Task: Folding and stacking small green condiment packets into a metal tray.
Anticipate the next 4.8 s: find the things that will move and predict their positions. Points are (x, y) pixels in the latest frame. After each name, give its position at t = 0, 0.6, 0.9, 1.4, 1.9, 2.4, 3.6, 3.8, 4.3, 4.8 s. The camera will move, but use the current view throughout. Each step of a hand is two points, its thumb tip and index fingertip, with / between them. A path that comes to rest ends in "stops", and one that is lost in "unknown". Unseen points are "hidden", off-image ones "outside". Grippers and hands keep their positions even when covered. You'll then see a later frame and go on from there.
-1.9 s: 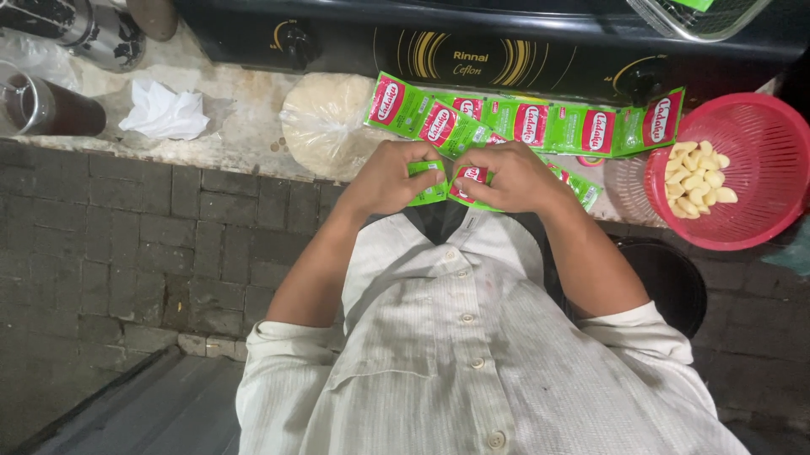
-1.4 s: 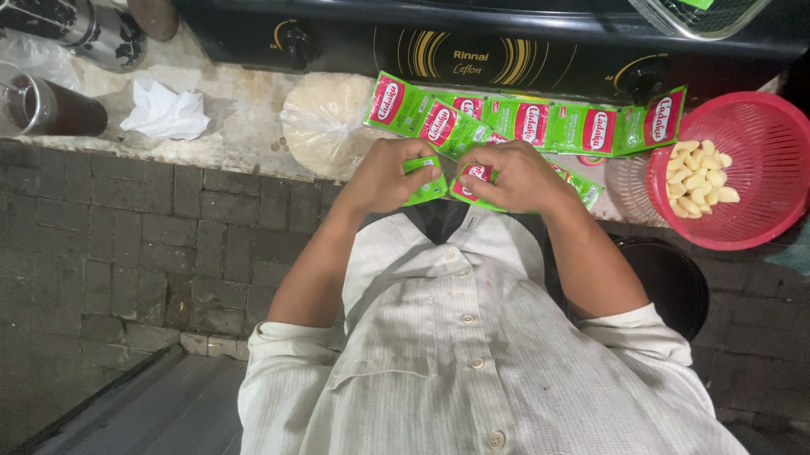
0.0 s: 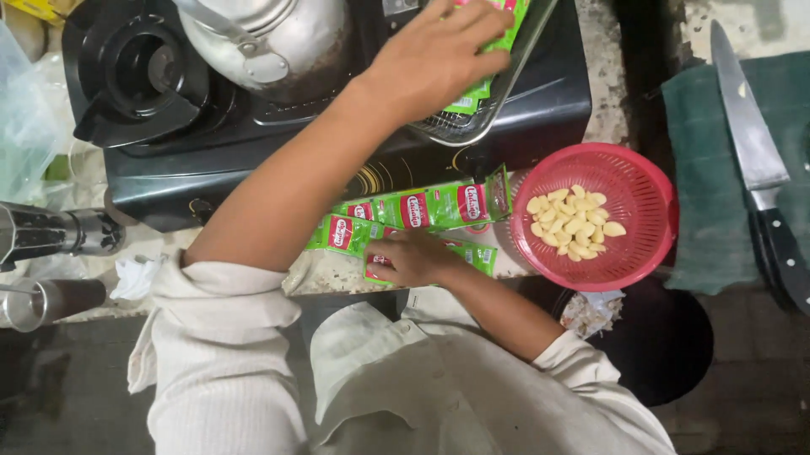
green condiment packet: (473, 83) (438, 100) stops
green condiment packet: (382, 263) (385, 266) (346, 274) (328, 285) (341, 292) (338, 287) (336, 290) (334, 291) (334, 287) (322, 289)
green condiment packet: hidden hidden (390, 290) (356, 280) (364, 289) (367, 282) stops
left hand: (480, 71)/(491, 61) (381, 153)/(362, 152) (339, 276)/(325, 247) (311, 282)/(298, 260) (333, 281)/(341, 286) (339, 289)/(340, 277) (345, 284)/(350, 278) (342, 285)/(347, 278) (340, 281)/(346, 279) (330, 280)/(335, 278)
right hand: (372, 265)/(373, 263) (388, 263)/(371, 254) (348, 269)/(325, 235) (342, 278)/(347, 272) (347, 284)/(351, 282) (354, 282)/(355, 273) (354, 278)/(343, 273) (352, 278)/(341, 273) (351, 275)/(340, 270) (358, 271)/(349, 267)

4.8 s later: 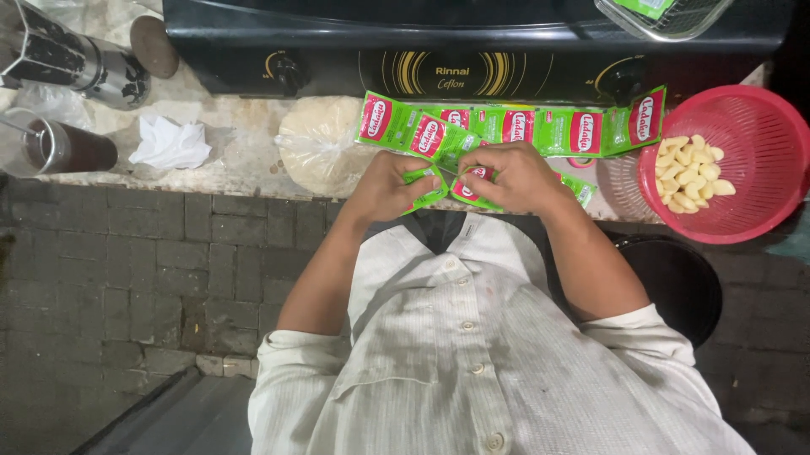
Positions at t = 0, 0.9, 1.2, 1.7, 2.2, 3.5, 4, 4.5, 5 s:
green condiment packet: (425, 187) (491, 203) (502, 169) outside outside outside outside hidden hidden
green condiment packet: (475, 187) (499, 182) (507, 180) outside hidden hidden hidden hidden hidden
short strip of green packets: (430, 136) (430, 136) (430, 136) (430, 136) (430, 136) (465, 151) (437, 150) (462, 177) (457, 203)
long strip of green packets: (551, 130) (551, 130) (551, 130) (551, 130) (551, 130) (551, 130) (527, 132) (488, 145) (488, 145)
green condiment packet: hidden hidden hidden hidden hidden hidden (553, 193) (489, 188) (488, 205)
left hand: (445, 176)/(452, 174) (505, 173)/(518, 174) (515, 158)/(522, 130) outside (617, 38)/outside (386, 128)/(388, 89) (362, 152)/(357, 142) (437, 182)/(442, 141) (468, 193)/(469, 189)
right hand: (467, 175)/(456, 169) (519, 136)/(483, 157) (521, 182)/(511, 141) (521, 180)/(507, 172) (523, 213)/(515, 205) (487, 187)/(488, 149) (447, 175)/(437, 123) (491, 191)/(483, 171) (476, 198)/(479, 198)

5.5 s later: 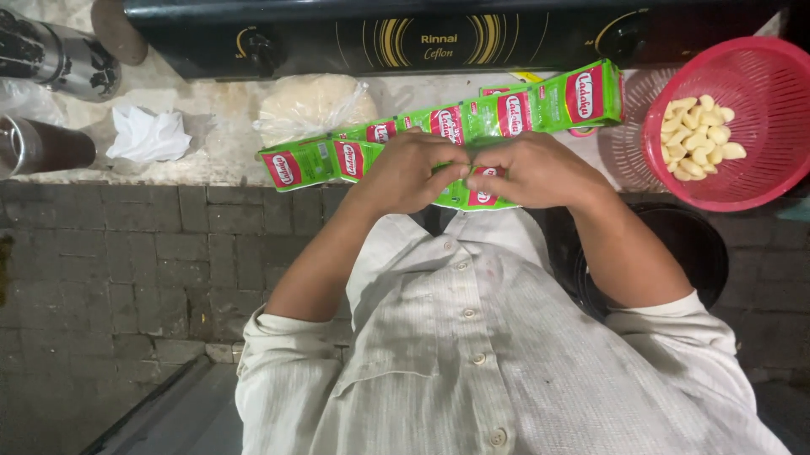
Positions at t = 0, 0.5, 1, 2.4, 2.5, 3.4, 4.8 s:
short strip of green packets: (448, 191) (446, 178) (445, 175) (444, 169) (443, 167) (418, 160) (425, 163)
green condiment packet: (487, 188) (486, 187) (484, 186) (485, 178) (486, 177) (541, 147) outside
left hand: (465, 168)/(472, 169) (462, 184)/(442, 190) (456, 183)/(439, 189) (451, 191)/(446, 173) (453, 191)/(451, 171) (435, 183)/(428, 154) (422, 157)/(423, 154)
right hand: (467, 184)/(479, 184) (470, 183)/(461, 177) (467, 179)/(461, 173) (470, 185)/(461, 164) (470, 184)/(462, 164) (527, 142)/(530, 126) (492, 154)/(493, 132)

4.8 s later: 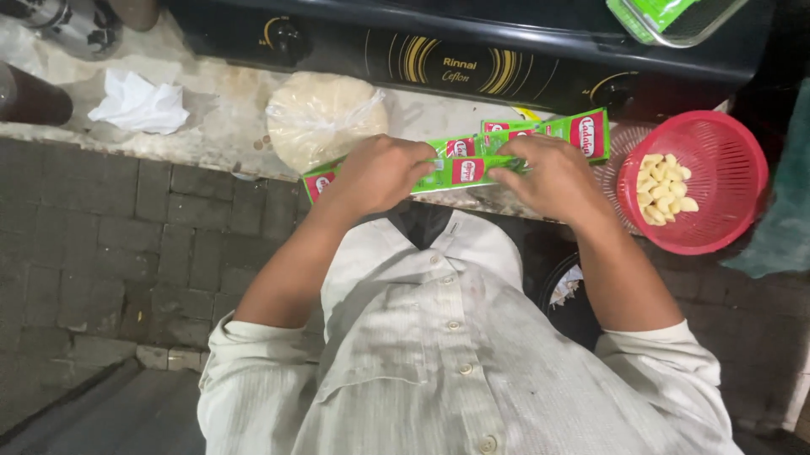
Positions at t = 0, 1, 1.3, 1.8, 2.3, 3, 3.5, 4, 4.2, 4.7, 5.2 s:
short strip of green packets: (433, 173) (432, 195) (430, 181) (429, 180) (429, 180) (430, 179) (407, 167) (388, 172) (387, 170) (432, 167) (425, 175)
green condiment packet: (478, 171) (474, 191) (474, 188) (472, 186) (472, 185) (473, 185) (496, 187) (613, 42) outside outside outside
left hand: (429, 168)/(430, 165) (449, 166)/(461, 178) (452, 185)/(460, 173) (450, 183)/(451, 176) (448, 183)/(453, 176) (450, 182)/(455, 175) (429, 171)/(431, 158) (418, 176)/(418, 161) (417, 177)/(412, 161) (430, 168)/(460, 145) (431, 173)/(424, 166)
right hand: (495, 175)/(498, 155) (468, 173)/(456, 175) (464, 189)/(458, 177) (466, 184)/(458, 173) (467, 185)/(460, 175) (466, 183)/(462, 177) (489, 175)/(487, 163) outside outside (555, 138)/(559, 103) (494, 156)/(498, 142)

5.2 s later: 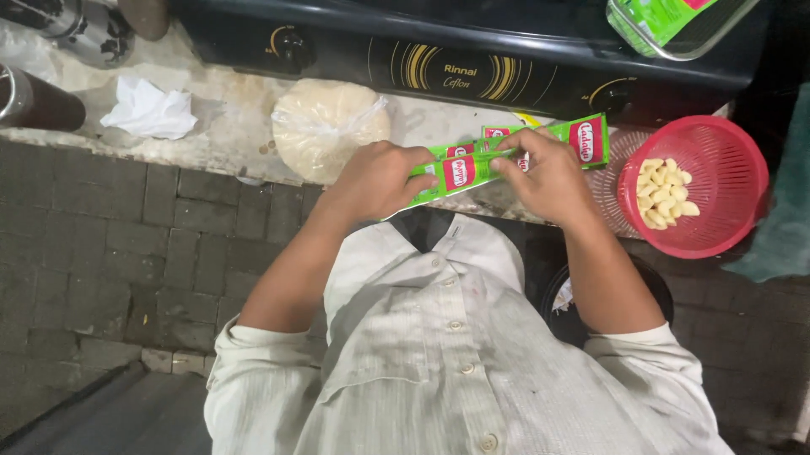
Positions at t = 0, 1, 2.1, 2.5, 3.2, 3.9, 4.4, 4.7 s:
short strip of green packets: (428, 181) (433, 209) (425, 197) (424, 200) (407, 190) (408, 190) (417, 179) (417, 184)
green condiment packet: (471, 169) (480, 207) (477, 197) (475, 201) (512, 182) outside outside (655, 15)
left hand: (433, 179)/(426, 172) (453, 180)/(461, 194) (446, 204)/(442, 202) (443, 211)/(430, 210) (429, 201)/(411, 195) (433, 197)/(432, 190) (451, 180)/(433, 161) (430, 125)/(447, 139)
right hand: (495, 162)/(499, 149) (464, 188)/(453, 189) (458, 197)/(451, 183) (460, 213)/(451, 190) (494, 188)/(496, 167) outside (647, 14)/outside (571, 125)/(578, 116)

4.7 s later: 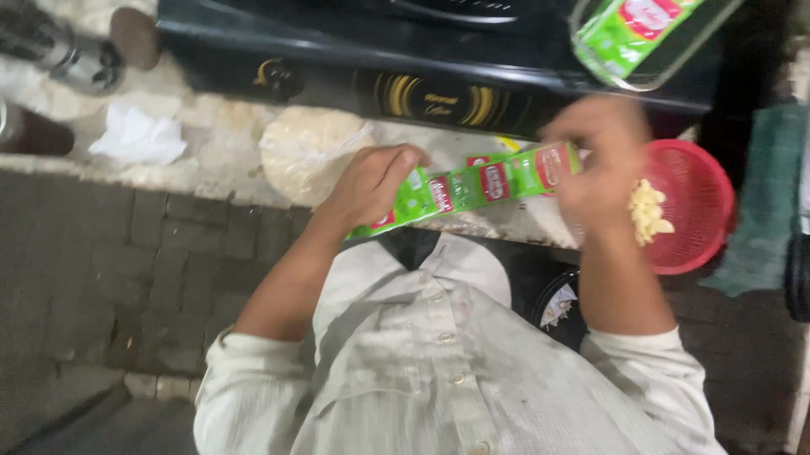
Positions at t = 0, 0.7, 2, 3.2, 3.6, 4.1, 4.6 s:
short strip of green packets: (400, 206) (406, 206) (407, 221) (409, 216) (407, 216) (408, 224) (406, 215)
green condiment packet: hidden (441, 192) (450, 230) (454, 225) (453, 224) (453, 227) (456, 220)
left hand: (411, 150)/(428, 163) (412, 198)/(417, 191) (425, 200)/(435, 206) (428, 212)/(439, 207) (427, 212)/(437, 206) (422, 229)/(414, 226) (422, 216)/(409, 221)
right hand: (542, 150)/(549, 142) (456, 192)/(468, 147) (434, 204)/(427, 210) (440, 212)/(433, 213) (442, 215)/(434, 211) (438, 226)/(433, 222) (441, 217)/(434, 214)

